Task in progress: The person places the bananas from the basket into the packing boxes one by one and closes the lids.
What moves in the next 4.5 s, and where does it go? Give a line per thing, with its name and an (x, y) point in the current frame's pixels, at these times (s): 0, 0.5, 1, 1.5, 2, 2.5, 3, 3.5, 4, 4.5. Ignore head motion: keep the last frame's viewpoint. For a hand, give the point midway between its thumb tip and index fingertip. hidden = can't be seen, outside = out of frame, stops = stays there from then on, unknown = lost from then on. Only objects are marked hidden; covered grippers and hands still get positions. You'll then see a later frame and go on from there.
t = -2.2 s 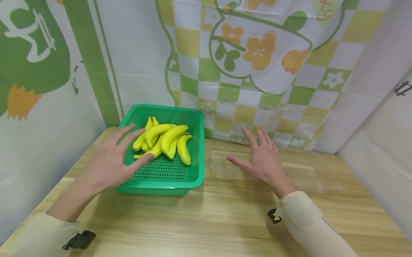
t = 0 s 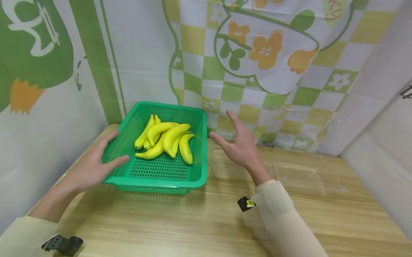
right hand: (213, 121) (203, 111) (188, 103) (178, 97) (175, 98) (169, 101) (165, 104) (169, 114) (167, 122) (166, 132)

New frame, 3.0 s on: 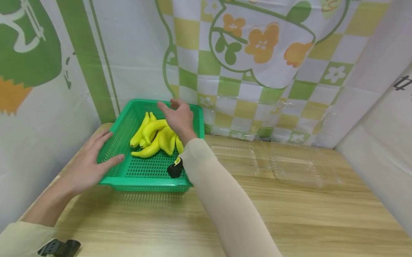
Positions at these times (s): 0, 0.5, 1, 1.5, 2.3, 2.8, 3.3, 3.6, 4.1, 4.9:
yellow banana: (165, 136) (165, 136) (165, 136) (165, 136) (168, 141) (168, 140) (171, 138) (173, 134) (175, 131) (177, 126)
right hand: (160, 101) (164, 111) (163, 120) (162, 130) (161, 134) (162, 132) (164, 133) (163, 131) (166, 130) (168, 125)

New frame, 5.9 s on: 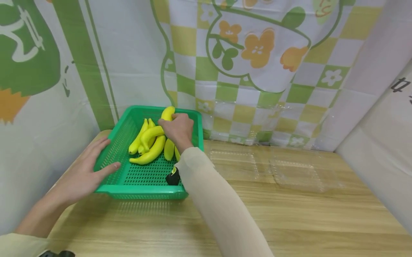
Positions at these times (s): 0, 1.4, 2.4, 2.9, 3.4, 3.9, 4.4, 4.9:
yellow banana: (167, 120) (161, 116) (161, 111) (161, 105) (167, 105) (182, 110) (194, 115) (205, 123)
right hand: (160, 121) (157, 116) (156, 110) (157, 103) (163, 104) (177, 108) (189, 115) (201, 125)

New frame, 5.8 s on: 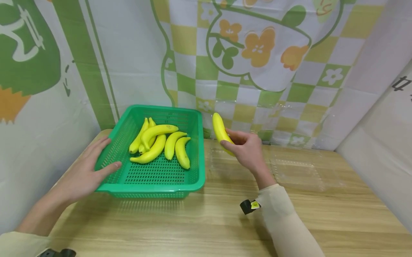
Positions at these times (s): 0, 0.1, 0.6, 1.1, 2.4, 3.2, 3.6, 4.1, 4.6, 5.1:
yellow banana: (221, 133) (221, 133) (224, 134) (225, 135) (225, 140) (224, 149) (223, 151) (223, 155) (222, 159) (223, 160)
right hand: (216, 135) (217, 136) (219, 136) (221, 136) (222, 142) (220, 150) (221, 152) (221, 157) stops

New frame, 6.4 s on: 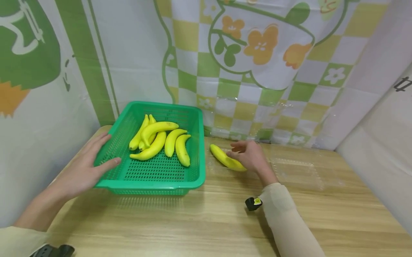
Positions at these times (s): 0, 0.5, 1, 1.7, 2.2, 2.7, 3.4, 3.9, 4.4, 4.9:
right hand: (222, 149) (222, 147) (220, 143) (210, 129) (199, 117) (186, 109) (171, 105) (167, 106) (169, 112) (170, 119)

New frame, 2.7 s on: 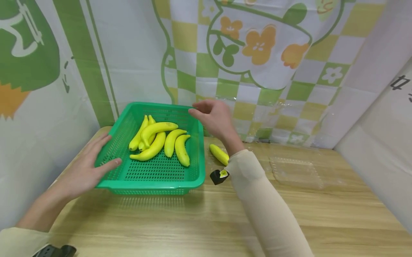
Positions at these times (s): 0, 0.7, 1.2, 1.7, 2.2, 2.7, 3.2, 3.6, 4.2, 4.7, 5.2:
right hand: (186, 110) (171, 105) (166, 107) (169, 112) (170, 119) (164, 124) (166, 132) (168, 135) (169, 139) (171, 138) (169, 131)

